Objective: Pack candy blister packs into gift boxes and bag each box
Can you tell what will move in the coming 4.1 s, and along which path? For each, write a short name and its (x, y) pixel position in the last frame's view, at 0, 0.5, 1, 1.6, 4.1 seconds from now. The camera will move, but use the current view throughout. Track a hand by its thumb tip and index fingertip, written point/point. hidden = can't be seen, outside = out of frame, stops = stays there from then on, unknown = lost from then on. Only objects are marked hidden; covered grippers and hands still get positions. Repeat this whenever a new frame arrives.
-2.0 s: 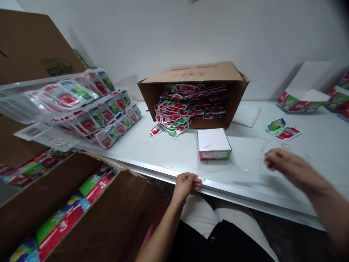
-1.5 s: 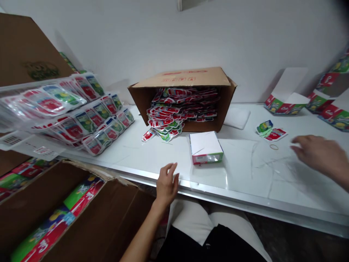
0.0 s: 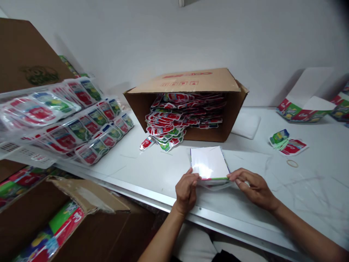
closed candy gift box in clear bag: (210, 165) (211, 167) (212, 166) (212, 168) outside
left hand: (194, 182)/(201, 178) (191, 176)/(192, 169) (190, 171)/(192, 177) (191, 168)/(189, 172) unknown
right hand: (237, 181)/(235, 186) (239, 174)/(239, 181) (236, 170)/(237, 179) (229, 170)/(232, 176) (308, 121)/(309, 118)

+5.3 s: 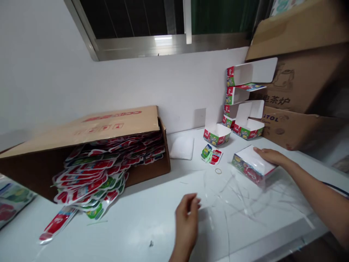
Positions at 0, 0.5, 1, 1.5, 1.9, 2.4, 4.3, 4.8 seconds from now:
closed candy gift box in clear bag: (254, 166) (226, 190) hidden hidden hidden hidden hidden hidden
open gift box with white interior: (216, 132) (216, 132) hidden hidden hidden hidden (211, 134) (185, 161)
left hand: (198, 197)/(197, 196) (234, 218)/(203, 184) unknown
right hand: (255, 149)/(260, 155) (248, 178)/(234, 175) outside unknown

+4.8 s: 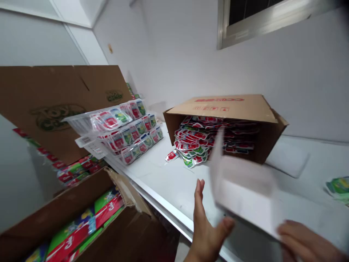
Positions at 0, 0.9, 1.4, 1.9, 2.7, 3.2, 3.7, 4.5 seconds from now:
open gift box with white interior: (306, 166) (167, 182) (161, 176) (164, 176) (164, 174) (170, 171) (170, 171) (161, 174)
thin green tie: hidden hidden (202, 184) (192, 176) (196, 170) (346, 183) hidden hidden
left hand: (225, 213)/(203, 184) (157, 181)/(156, 182) (150, 173)/(149, 172) (152, 171)/(152, 171) (149, 184)/(145, 178) unknown

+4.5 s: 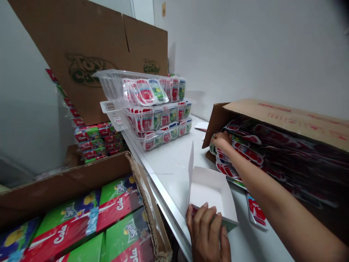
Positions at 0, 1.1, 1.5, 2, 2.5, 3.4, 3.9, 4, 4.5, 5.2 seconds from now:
open gift box with white interior: (210, 196) (218, 180) (214, 183) (209, 202) stops
bunch of red and green candy packs: hidden hidden hidden (281, 226) outside outside outside outside outside outside
left hand: (219, 227)/(222, 216) (255, 216)/(246, 196) (240, 214)/(242, 206) outside/(293, 260) outside/(295, 258) outside outside/(281, 241) outside outside outside/(283, 245)

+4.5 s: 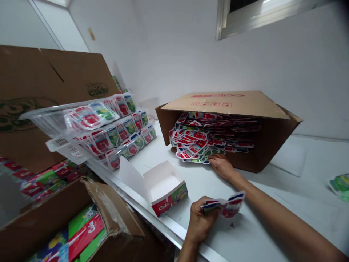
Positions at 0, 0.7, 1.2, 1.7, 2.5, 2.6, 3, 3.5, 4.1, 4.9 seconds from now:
bunch of red and green candy packs: (224, 205) (225, 205) (226, 208) (229, 205) (228, 212) (229, 211) (226, 207) stops
left hand: (221, 210)/(220, 206) (224, 212)/(213, 190) (224, 213)/(220, 209) (224, 214)/(221, 208) (226, 219)/(223, 210) (225, 217)/(222, 209) (222, 213)/(211, 190) (224, 220)/(219, 209) (222, 217)/(207, 186) (220, 217)/(215, 204)
right hand: (211, 163)/(207, 163) (231, 179)/(226, 184) (224, 168)/(215, 163) (246, 185)/(237, 181) (230, 177)/(220, 173) (232, 183)/(223, 179) (238, 201)/(226, 203) (196, 174)/(189, 167) (241, 187)/(228, 204) (225, 185)/(217, 182)

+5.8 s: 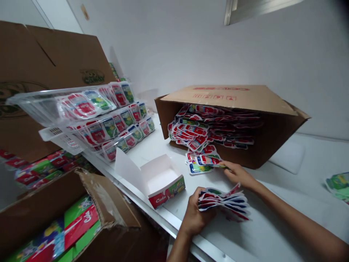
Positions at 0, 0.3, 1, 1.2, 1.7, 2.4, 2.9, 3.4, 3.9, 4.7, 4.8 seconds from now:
left hand: (220, 213)/(213, 199) (219, 213)/(214, 198) (220, 215)/(213, 197) (220, 214)/(213, 194) (223, 221)/(214, 197) (222, 219)/(208, 183) (223, 222)/(217, 194) unknown
right hand: (221, 172)/(214, 168) (235, 194)/(226, 198) (229, 172)/(220, 166) (234, 194)/(224, 192) (204, 172)/(197, 163) (242, 182)/(232, 200) (200, 167)/(195, 164) (239, 187)/(230, 193) (199, 151)/(194, 145) (241, 181)/(234, 189) (237, 172)/(229, 187)

